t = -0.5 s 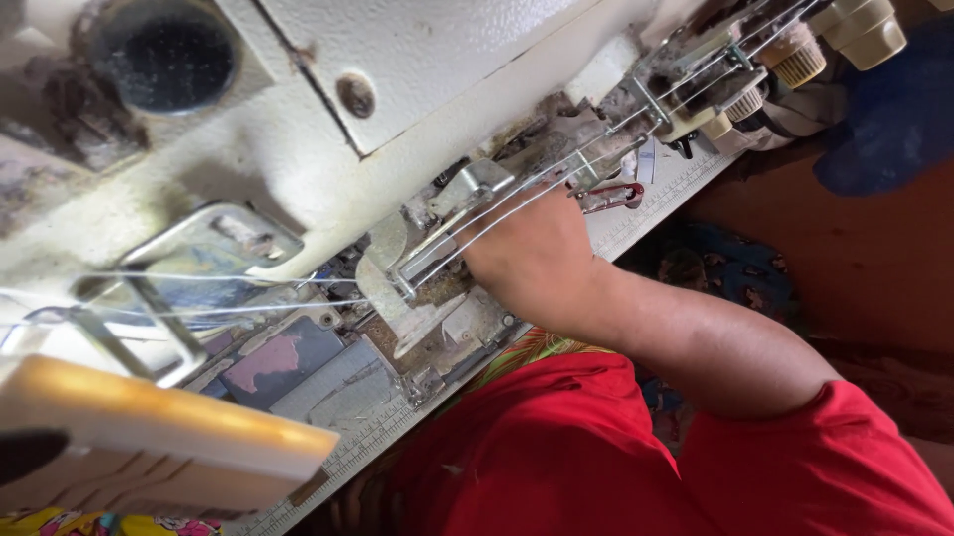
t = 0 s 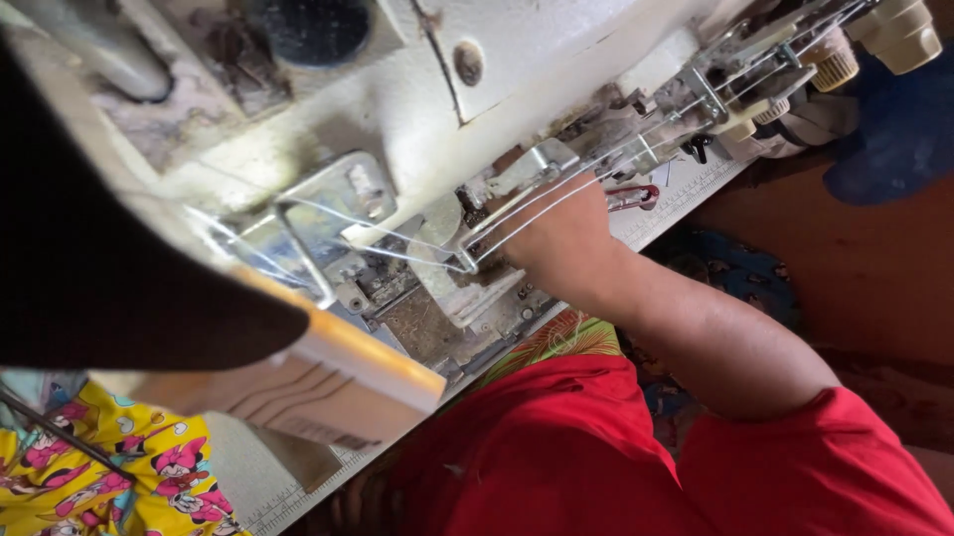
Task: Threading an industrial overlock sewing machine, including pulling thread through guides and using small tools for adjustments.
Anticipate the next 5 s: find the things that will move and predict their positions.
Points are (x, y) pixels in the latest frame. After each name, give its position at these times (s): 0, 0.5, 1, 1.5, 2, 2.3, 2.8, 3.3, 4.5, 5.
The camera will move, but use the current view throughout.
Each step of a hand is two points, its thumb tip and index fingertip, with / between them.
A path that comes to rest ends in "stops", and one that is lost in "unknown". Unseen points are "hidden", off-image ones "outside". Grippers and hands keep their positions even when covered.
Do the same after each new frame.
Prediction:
right hand: (514, 213)/(522, 231) (527, 197)/(537, 221) (611, 364)/(600, 356) (574, 206)/(560, 210) (596, 193)/(548, 210) (572, 224)/(554, 251) (530, 244)/(514, 253) (535, 235)/(534, 247) (543, 226)/(539, 232) (517, 215)/(513, 233)

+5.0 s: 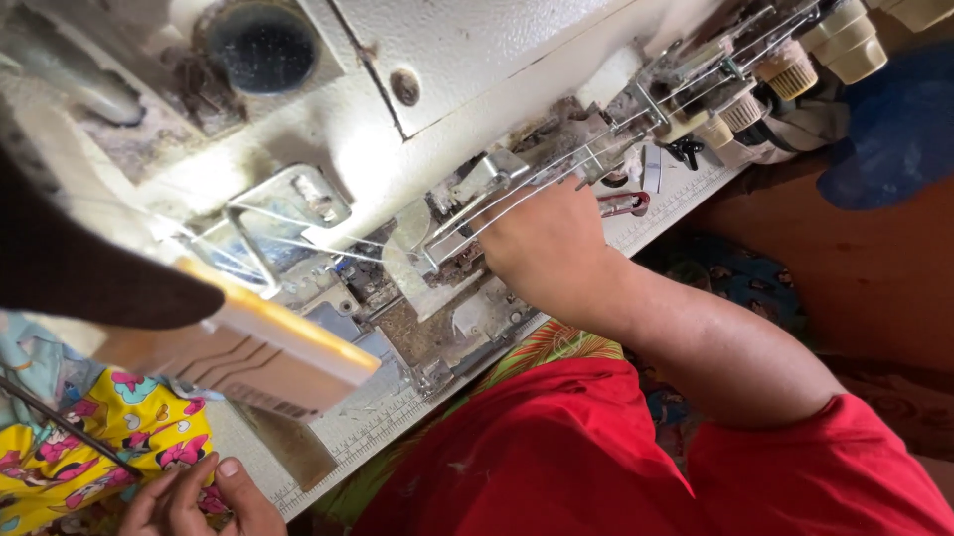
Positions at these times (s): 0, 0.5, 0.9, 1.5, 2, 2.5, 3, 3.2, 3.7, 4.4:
left hand: (219, 459)/(203, 463) (218, 454)/(207, 458) (223, 452)/(211, 457) (223, 451)/(213, 456) (226, 452)/(216, 455) (231, 454)/(218, 452) (235, 444)/(224, 443) (234, 445)/(224, 445) (235, 449)/(225, 448) (481, 217)/(471, 193)
right hand: (513, 224)/(509, 241) (525, 233)/(504, 208) (491, 191)/(497, 222) (534, 215)/(526, 235) (524, 226)/(516, 245) (509, 228)/(507, 240) (463, 210)/(484, 222) (470, 211)/(498, 226) (503, 187)/(528, 224) (569, 276)/(552, 273)

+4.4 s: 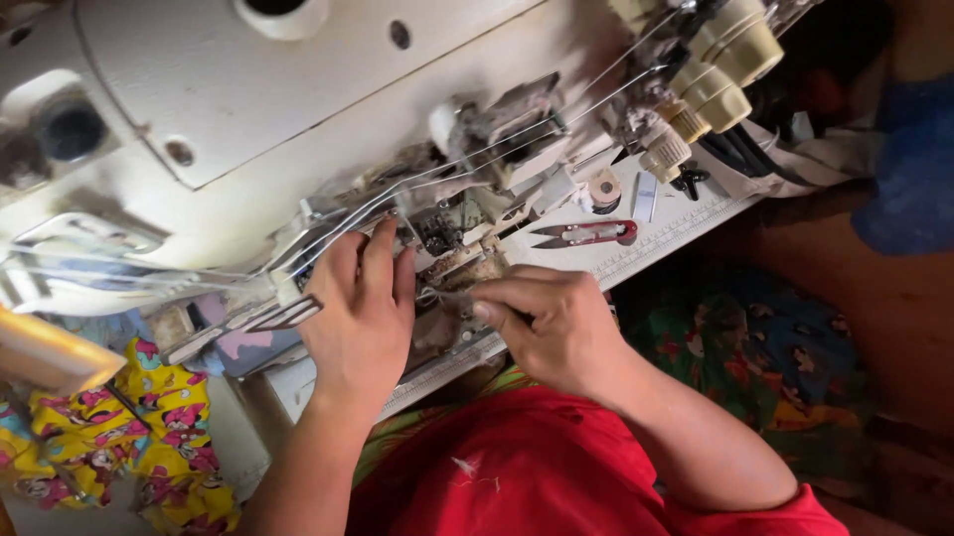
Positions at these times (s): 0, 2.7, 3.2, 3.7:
metal tweezers: (452, 296) (302, 249) (302, 251) hidden
left hand: (402, 245)/(390, 224) (339, 228)/(314, 245) (288, 240)/(335, 222) (395, 308)/(389, 310)

